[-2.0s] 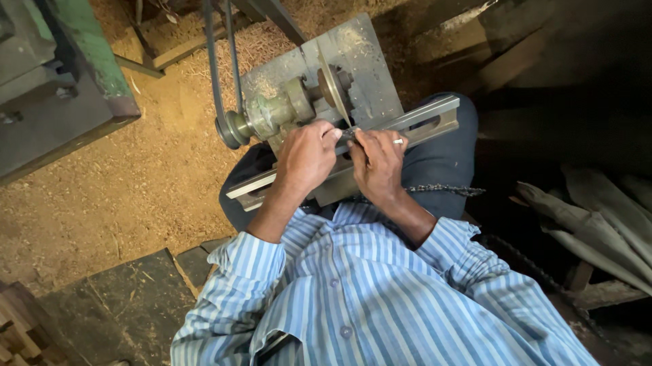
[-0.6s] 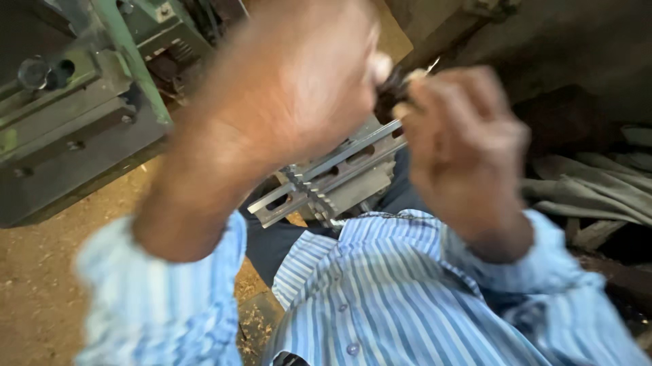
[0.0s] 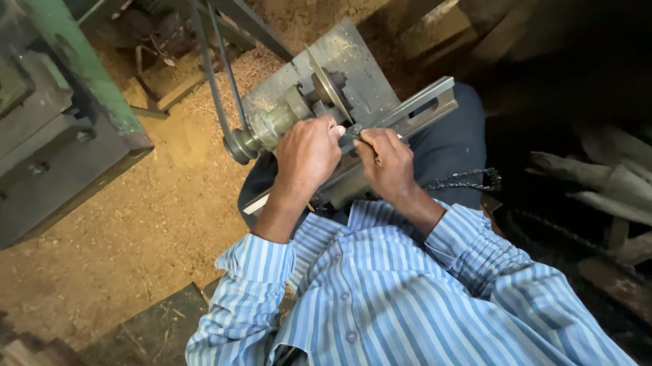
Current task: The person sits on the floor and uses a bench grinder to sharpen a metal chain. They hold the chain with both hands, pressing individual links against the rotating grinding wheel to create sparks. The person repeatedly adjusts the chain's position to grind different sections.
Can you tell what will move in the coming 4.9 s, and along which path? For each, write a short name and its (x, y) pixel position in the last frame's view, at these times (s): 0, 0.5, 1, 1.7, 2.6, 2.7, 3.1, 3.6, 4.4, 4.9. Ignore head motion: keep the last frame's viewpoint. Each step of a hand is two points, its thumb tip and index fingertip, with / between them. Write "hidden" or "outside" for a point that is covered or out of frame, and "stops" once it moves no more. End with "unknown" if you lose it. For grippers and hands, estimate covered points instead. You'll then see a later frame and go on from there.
metal chainsaw chain: (352, 132) (352, 132) (350, 133) (350, 134) (350, 134) (350, 134) (349, 134) (328, 209) (312, 213) (311, 208)
left hand: (342, 127)/(333, 137) (340, 126)/(331, 132) (341, 126)/(331, 132) (341, 127)/(331, 135) (339, 129)/(332, 139) (339, 130)/(332, 139) (339, 130)/(334, 139) (295, 236)/(296, 224) (293, 228)/(285, 221) (291, 225)/(282, 220)
right hand: (357, 142)/(365, 136) (356, 142)/(362, 136) (356, 142)/(360, 136) (356, 143)/(360, 136) (356, 143)/(359, 136) (356, 144)/(360, 135) (356, 142)/(360, 135) (345, 217)/(359, 205) (331, 204)/(331, 198) (330, 198)/(329, 193)

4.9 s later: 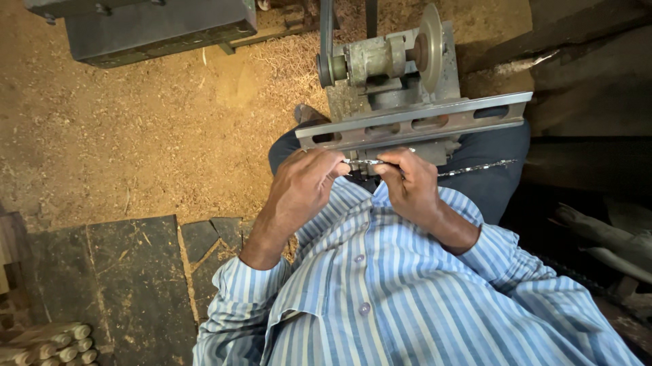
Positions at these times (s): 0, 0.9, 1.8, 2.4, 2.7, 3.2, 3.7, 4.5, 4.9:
metal chainsaw chain: (365, 162) (359, 156) (359, 161) (376, 148) (385, 142) (385, 140) (391, 134) (398, 121) (400, 120)
left hand: (345, 168)/(340, 158) (349, 165)/(337, 151) (354, 168)/(346, 157) (360, 153)/(352, 151) (375, 141)/(360, 144) (366, 137)/(355, 135) (383, 139)/(373, 126) (391, 119)/(371, 122) (389, 119)/(371, 127)
right hand: (380, 163)/(382, 158) (372, 161)/(373, 158) (371, 165)/(373, 154) (385, 156)/(396, 143) (390, 151)/(407, 136) (401, 145)/(414, 134) (403, 140)/(413, 135) (400, 129)/(410, 127) (402, 126)/(413, 122)

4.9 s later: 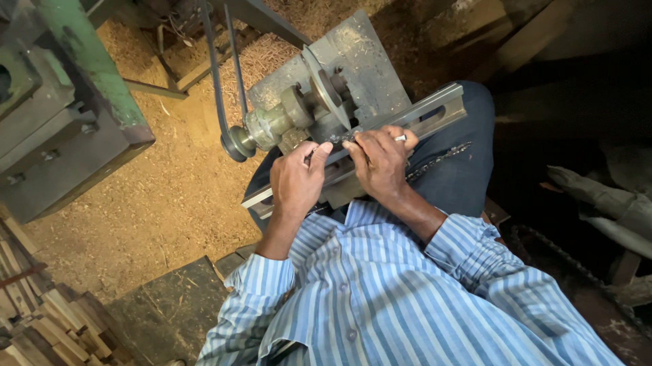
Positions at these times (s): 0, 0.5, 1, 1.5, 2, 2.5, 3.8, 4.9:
metal chainsaw chain: (341, 137) (339, 138) (343, 139) (344, 145) (341, 146) (341, 146) (342, 145) (342, 196)
left hand: (328, 143)/(318, 152) (328, 141)/(316, 151) (329, 145)/(315, 164) (330, 153)/(321, 166) (327, 153)/(317, 168) (328, 151)/(317, 166) (326, 151)/(314, 170) (327, 211)/(317, 198)
right hand: (346, 142)/(354, 135) (347, 141)/(354, 134) (351, 145)/(358, 137) (356, 149)/(363, 137) (355, 151)/(360, 135) (354, 151)/(359, 137) (355, 152)/(358, 136) (361, 186)/(362, 180)

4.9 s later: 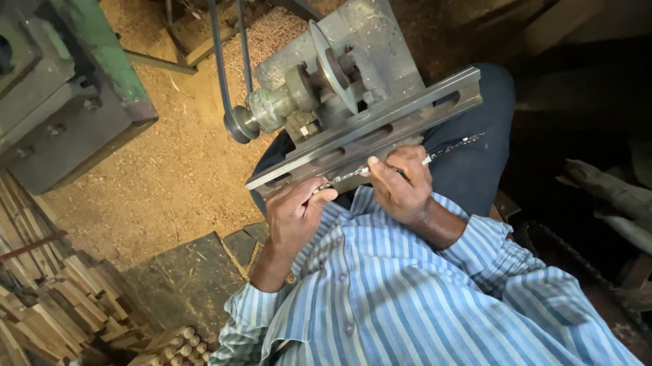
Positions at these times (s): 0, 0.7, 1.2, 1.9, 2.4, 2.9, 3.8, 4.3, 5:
metal chainsaw chain: (348, 176) (344, 152) (340, 155) (339, 162) (340, 149) (339, 136) (323, 212) outside (355, 132)
left hand: (333, 191)/(323, 178) (315, 165)/(312, 165) (303, 171)/(301, 170) (318, 190)/(317, 173) (316, 166)/(311, 161) (315, 151)/(308, 148) (267, 236)/(257, 224) unknown
right hand: (369, 166)/(370, 159) (364, 153)/(373, 138) (365, 152)/(381, 140) (364, 148)/(372, 137) (362, 144)/(369, 132) (360, 135)/(366, 120) (361, 208)/(375, 191) unknown

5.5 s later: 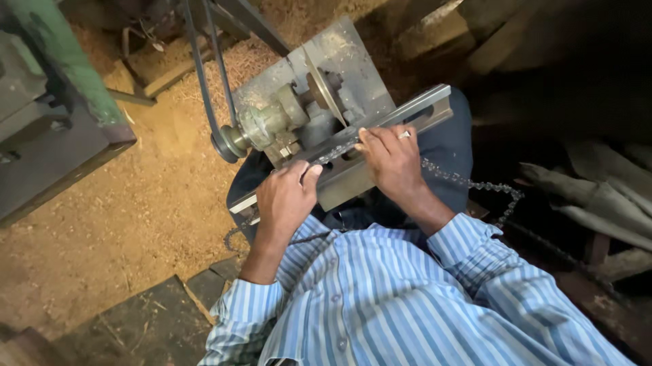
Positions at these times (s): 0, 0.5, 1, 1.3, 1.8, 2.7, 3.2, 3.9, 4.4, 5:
metal chainsaw chain: (339, 150) (337, 151) (334, 150) (334, 150) (334, 150) (333, 150) (333, 151) (336, 202) (328, 182) (319, 168)
left hand: (317, 167)/(306, 173) (315, 166)/(304, 167) (312, 166)/(303, 168) (313, 166)/(302, 169) (312, 168)/(302, 172) (312, 169)/(302, 176) (312, 172)/(302, 178) (302, 216)/(295, 205) (281, 201)/(274, 198) (267, 201)/(264, 192)
right hand: (362, 147)/(363, 130) (358, 147)/(362, 132) (357, 145)/(359, 131) (356, 145)/(358, 131) (354, 146)/(356, 131) (352, 145)/(354, 132) (352, 148)/(354, 135) (355, 202)/(375, 192) (360, 195)/(370, 178) (354, 168)/(364, 155)

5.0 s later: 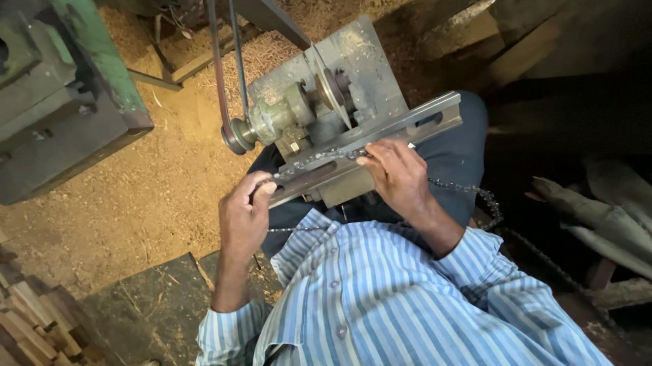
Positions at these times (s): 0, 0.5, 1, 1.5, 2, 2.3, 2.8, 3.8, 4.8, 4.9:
metal chainsaw chain: (324, 156) (338, 154) (345, 140) (344, 138) (343, 137) (342, 138) (341, 138) (342, 141) (346, 171) (344, 165)
left hand: (271, 185)/(268, 176) (324, 176)/(312, 171) (327, 146)/(316, 161) (328, 144)/(313, 160) (327, 143)/(313, 159) (327, 145)/(313, 159) (330, 151)/(312, 164) (330, 154)/(314, 167) (319, 185)/(306, 176) (317, 179)/(303, 173)
right hand: (359, 158)/(370, 146) (359, 151)/(368, 140) (359, 143)/(367, 132) (359, 140)/(366, 130) (357, 140)/(364, 129) (357, 139)/(362, 129) (357, 139)/(363, 128) (356, 141)/(362, 130) (367, 175)/(382, 163) (368, 173)/(381, 160)

